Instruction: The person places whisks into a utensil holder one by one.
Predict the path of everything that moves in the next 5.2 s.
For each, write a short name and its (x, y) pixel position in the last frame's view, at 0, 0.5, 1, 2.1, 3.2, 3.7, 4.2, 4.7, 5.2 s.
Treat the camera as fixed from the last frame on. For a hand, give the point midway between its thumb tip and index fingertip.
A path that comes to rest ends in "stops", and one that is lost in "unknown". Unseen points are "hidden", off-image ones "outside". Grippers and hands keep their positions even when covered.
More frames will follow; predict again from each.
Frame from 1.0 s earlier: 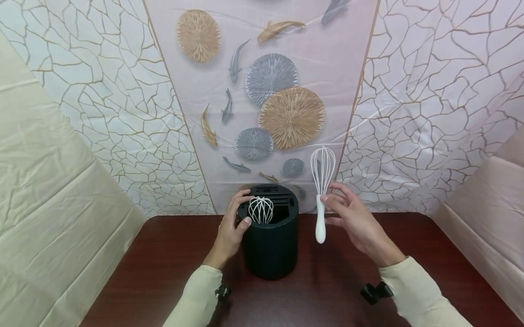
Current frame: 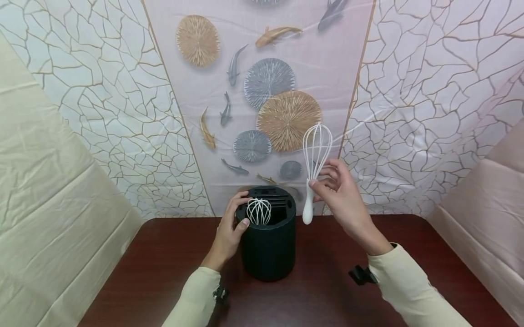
white wire whisk: (313, 169) (306, 162) (297, 160) (281, 169) (283, 179) (284, 188) (283, 201) (281, 204) (278, 209)
right hand: (319, 171) (312, 163) (303, 163) (287, 171) (287, 183) (288, 192) (287, 200) (286, 200) (284, 205)

